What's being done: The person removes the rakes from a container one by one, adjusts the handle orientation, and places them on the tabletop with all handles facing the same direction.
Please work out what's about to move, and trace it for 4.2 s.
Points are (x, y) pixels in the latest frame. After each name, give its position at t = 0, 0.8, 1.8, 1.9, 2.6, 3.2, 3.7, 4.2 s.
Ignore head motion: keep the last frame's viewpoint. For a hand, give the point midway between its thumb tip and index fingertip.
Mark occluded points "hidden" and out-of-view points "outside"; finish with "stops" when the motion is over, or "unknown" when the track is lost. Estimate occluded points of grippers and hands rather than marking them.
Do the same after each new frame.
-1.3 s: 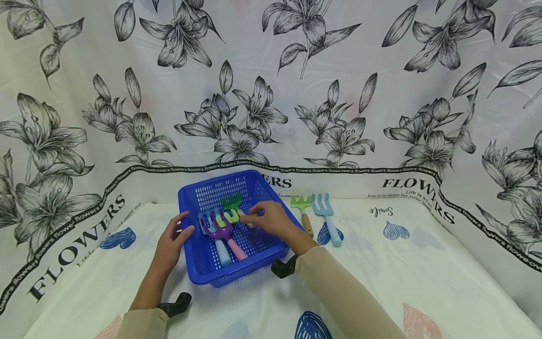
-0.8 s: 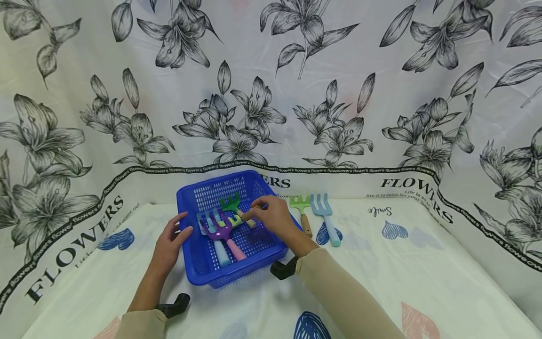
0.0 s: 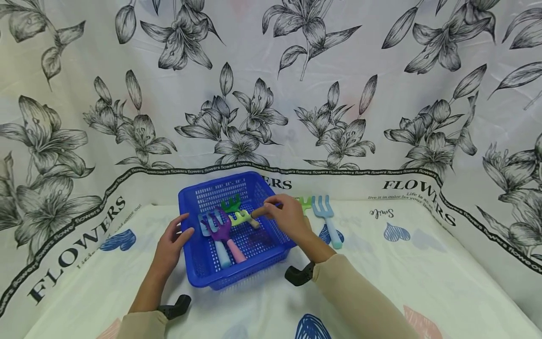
light green rake with wooden handle: (250, 216) (264, 208) (286, 194) (291, 194) (325, 202) (340, 211) (351, 214) (348, 217)
right hand: (259, 204) (272, 202) (304, 194) (309, 194) (340, 205) (353, 217) (362, 221) (353, 233)

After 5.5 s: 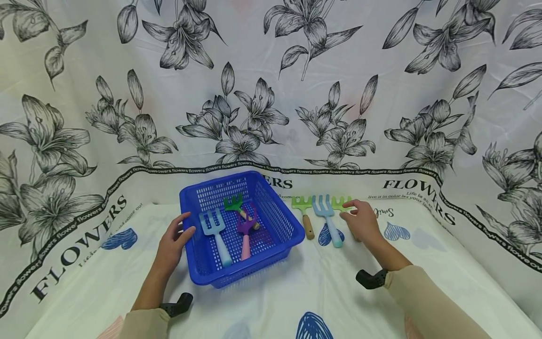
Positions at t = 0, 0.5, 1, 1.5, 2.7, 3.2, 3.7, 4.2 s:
right hand: (338, 210) (322, 204) (297, 205) (275, 212) (235, 233) (232, 241) (229, 244) (231, 247)

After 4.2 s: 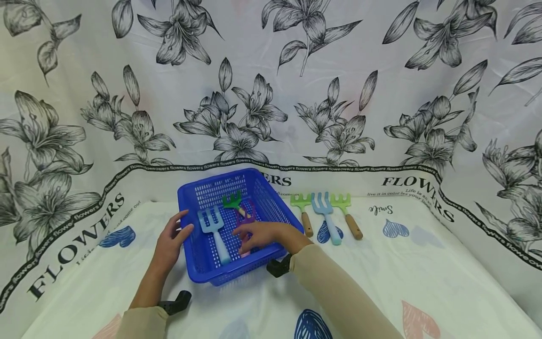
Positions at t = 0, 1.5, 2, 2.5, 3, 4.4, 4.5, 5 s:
purple rake with pink handle: (246, 236) (248, 219) (247, 211) (256, 208) (262, 209) (307, 195) (310, 196) (332, 197)
right hand: (229, 245) (235, 216) (240, 207) (249, 200) (266, 198) (330, 194) (334, 194) (351, 198)

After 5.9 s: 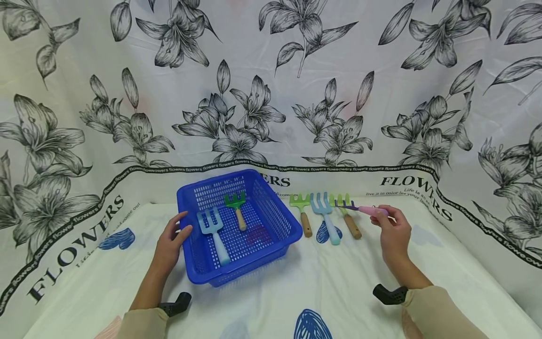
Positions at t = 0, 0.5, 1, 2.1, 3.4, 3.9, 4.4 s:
purple rake with pink handle: (360, 208) (376, 212) (377, 213) (372, 215) stops
right hand: (374, 209) (384, 212) (388, 220) (385, 234) (358, 212) (332, 207) (318, 204)

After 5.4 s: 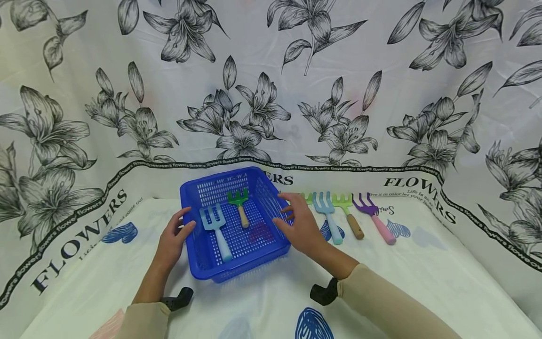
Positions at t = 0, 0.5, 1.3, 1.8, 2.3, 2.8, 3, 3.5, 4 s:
right hand: (270, 207) (244, 224) (212, 242) (208, 242) (210, 252) (215, 252) (215, 256) (219, 253) (218, 250)

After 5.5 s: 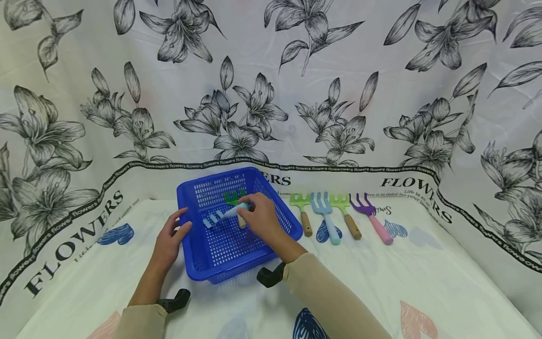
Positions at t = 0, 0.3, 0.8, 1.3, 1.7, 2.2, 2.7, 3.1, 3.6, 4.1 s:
light blue rake: (227, 214) (231, 214) (241, 208) (258, 203) (282, 195) (313, 193) (340, 201) (356, 205) (370, 210) (380, 212)
right hand: (231, 207) (236, 203) (256, 201) (280, 202) (307, 199) (336, 199) (357, 208) (370, 213) (381, 217) (394, 218)

